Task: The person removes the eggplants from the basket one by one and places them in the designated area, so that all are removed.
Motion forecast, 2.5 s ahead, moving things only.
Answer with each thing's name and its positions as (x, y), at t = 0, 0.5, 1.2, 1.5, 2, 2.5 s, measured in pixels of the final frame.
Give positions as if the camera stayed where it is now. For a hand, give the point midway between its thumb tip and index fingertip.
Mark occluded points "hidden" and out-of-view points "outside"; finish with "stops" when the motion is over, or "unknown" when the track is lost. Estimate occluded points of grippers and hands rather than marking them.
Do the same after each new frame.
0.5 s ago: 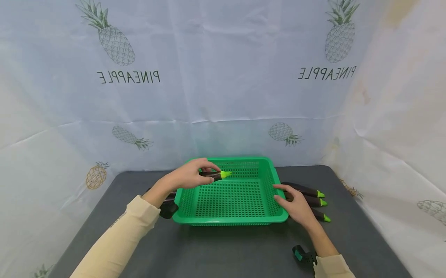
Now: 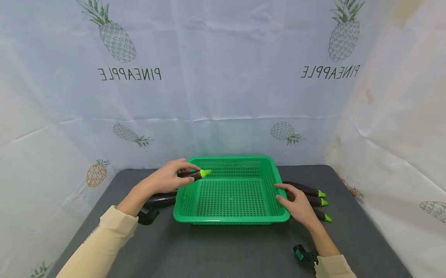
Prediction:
dark purple eggplant with green stem: (185, 177) (167, 181) (152, 191) (154, 198) (157, 206) (160, 209)
left hand: (195, 178) (176, 182) (161, 193) (164, 199) (168, 206) (171, 210)

